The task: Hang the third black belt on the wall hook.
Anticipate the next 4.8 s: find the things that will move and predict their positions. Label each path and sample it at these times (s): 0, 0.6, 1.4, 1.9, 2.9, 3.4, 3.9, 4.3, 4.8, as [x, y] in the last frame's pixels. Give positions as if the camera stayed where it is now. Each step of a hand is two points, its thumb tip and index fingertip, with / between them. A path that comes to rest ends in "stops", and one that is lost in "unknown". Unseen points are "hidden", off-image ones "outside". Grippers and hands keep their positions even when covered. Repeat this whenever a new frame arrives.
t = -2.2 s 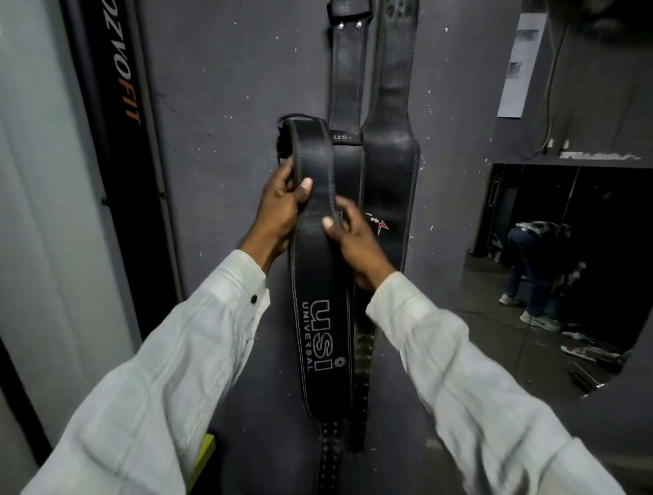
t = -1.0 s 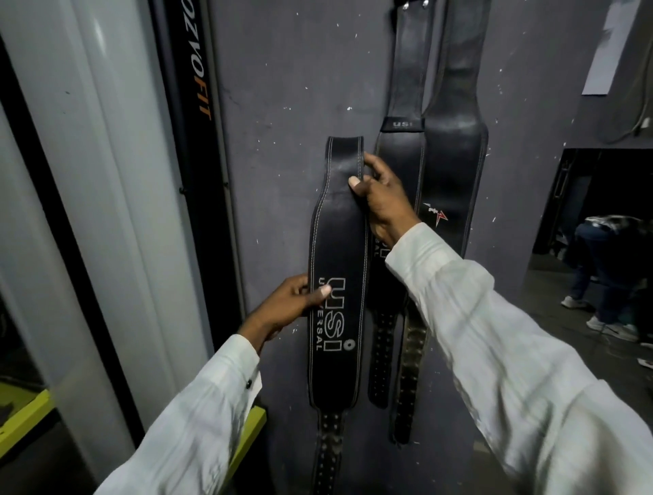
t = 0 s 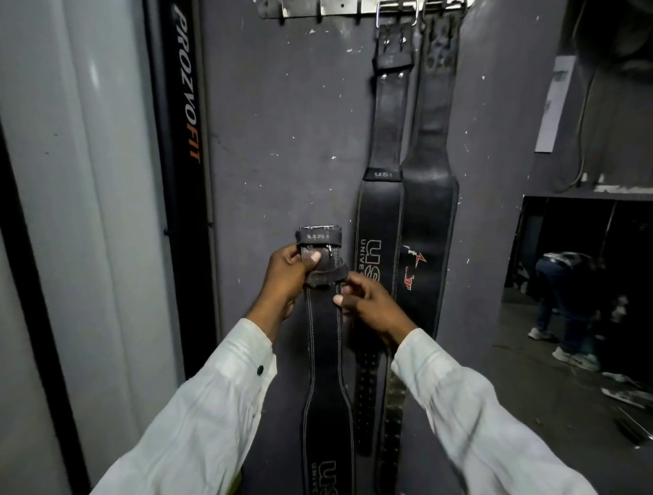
black USI leather weightlifting belt: [326, 408] [299, 394] [337, 281] [356, 204] [340, 210] [341, 221] [343, 226] [345, 231] [341, 239]
left hand: [317, 260]/[319, 252] [317, 260]/[299, 227] [347, 137]/[327, 106] [359, 35]/[355, 16] [337, 169]/[338, 150] [341, 212]/[333, 193] [334, 265]/[333, 256] [336, 299]/[336, 281] [329, 313]/[320, 320]
right hand: [338, 301]/[330, 289] [335, 261]/[342, 237] [357, 137]/[370, 114] [371, 28]/[372, 20] [352, 172]/[359, 149] [348, 216]/[352, 206] [349, 272]/[349, 259] [348, 297]/[352, 282] [345, 321]/[356, 314]

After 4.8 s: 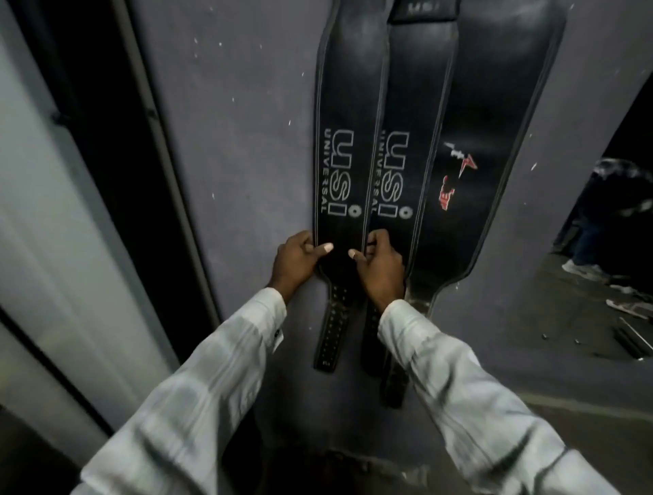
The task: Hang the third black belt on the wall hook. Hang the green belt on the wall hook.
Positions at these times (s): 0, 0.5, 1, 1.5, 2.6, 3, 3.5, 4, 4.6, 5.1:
olive green weightlifting belt: hidden hidden outside outside outside outside outside [304, 442] [304, 404] [326, 371]
left hand: [330, 245]/[318, 255] [276, 458]/[278, 462] outside outside outside outside [276, 438]/[291, 397] [227, 246]/[247, 236] [143, 41]/[151, 68] [164, 6]/[155, 16]
right hand: [350, 255]/[365, 246] [287, 446]/[306, 450] outside outside outside outside [333, 431]/[331, 347] [307, 351]/[299, 335] [311, 396]/[322, 378] [383, 447]/[377, 482]

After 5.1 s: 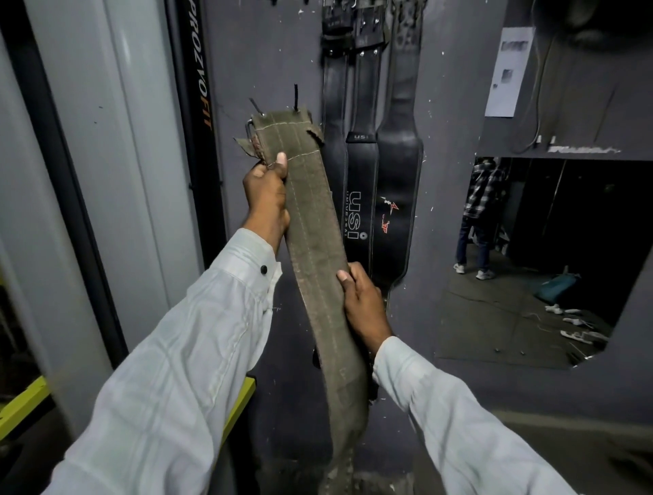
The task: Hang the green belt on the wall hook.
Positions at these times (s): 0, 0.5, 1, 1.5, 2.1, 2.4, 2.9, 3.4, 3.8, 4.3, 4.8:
olive green weightlifting belt: [322, 281] [315, 286] [327, 296] [318, 290] [320, 290] [322, 295] [322, 343] [339, 356] [334, 323] [317, 249] [311, 174]
left hand: [289, 161]/[289, 164] [292, 149]/[293, 150] [324, 208]/[329, 201] [318, 243]/[320, 237] [308, 293]/[313, 283] [308, 326]/[310, 327] [312, 205]/[319, 213] [330, 227]/[331, 230] [325, 205]/[322, 201] [302, 139]/[299, 135] [296, 47]/[288, 39]
right hand: [341, 272]/[340, 281] [333, 304]/[327, 306] [342, 172]/[345, 157] [349, 160]/[356, 145] [357, 161]/[364, 148] [351, 172]/[357, 159] [333, 230]/[331, 216] [354, 236]/[356, 231] [345, 188]/[355, 206] [325, 137]/[333, 129] [318, 49]/[316, 38]

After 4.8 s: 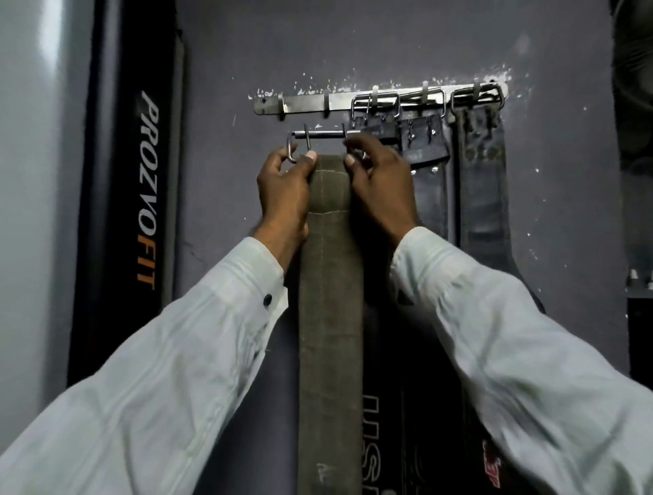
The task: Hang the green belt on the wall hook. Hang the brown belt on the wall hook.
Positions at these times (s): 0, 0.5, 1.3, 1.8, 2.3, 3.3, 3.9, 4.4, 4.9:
olive green weightlifting belt: [331, 342] [327, 289] [314, 322] [294, 374] outside hidden hidden hidden hidden
left hand: [314, 158]/[302, 149] [316, 111]/[311, 97] [312, 202]/[307, 186] [306, 308]/[306, 302] [303, 441]/[302, 435] unknown
right hand: [351, 160]/[347, 146] [344, 99]/[344, 89] [338, 193]/[341, 165] [324, 289]/[330, 290] [322, 438]/[332, 453] unknown

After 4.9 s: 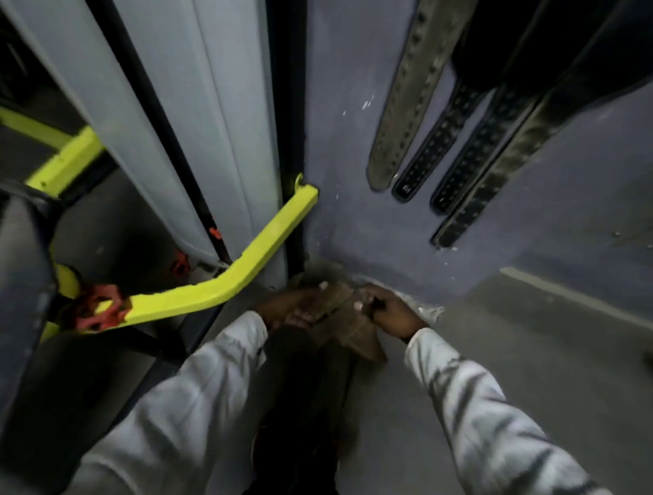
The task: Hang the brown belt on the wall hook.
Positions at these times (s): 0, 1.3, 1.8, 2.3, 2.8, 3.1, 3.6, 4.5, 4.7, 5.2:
brown suede weightlifting belt: [321, 362] [538, 35] outside outside outside outside outside [652, 21] outside outside

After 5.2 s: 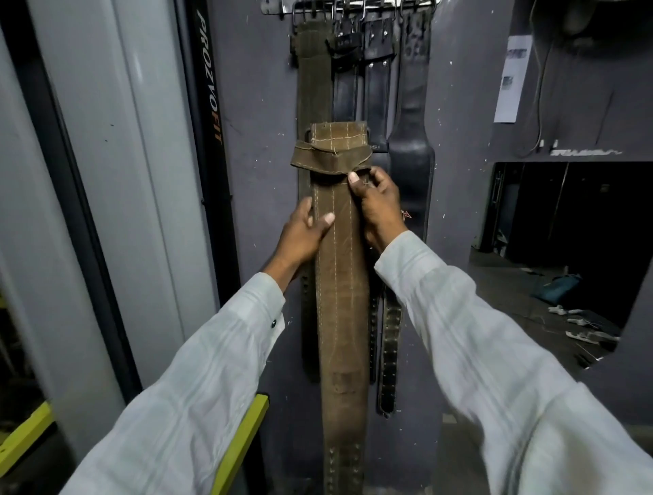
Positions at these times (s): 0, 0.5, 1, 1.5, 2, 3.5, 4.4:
brown suede weightlifting belt: [343, 306] [335, 293] [338, 293] [344, 290] stops
left hand: [335, 214]/[332, 206] [330, 233]/[329, 218] [331, 253]/[335, 241] [338, 274]/[343, 265] [339, 281]/[346, 283] [333, 368]/[337, 359] [331, 405]/[335, 391]
right hand: [350, 179]/[351, 171] [345, 172]/[347, 164] [348, 170]/[350, 162] [362, 167]/[366, 161] [372, 165]/[376, 160] [366, 161]/[372, 157] [371, 167]/[376, 161]

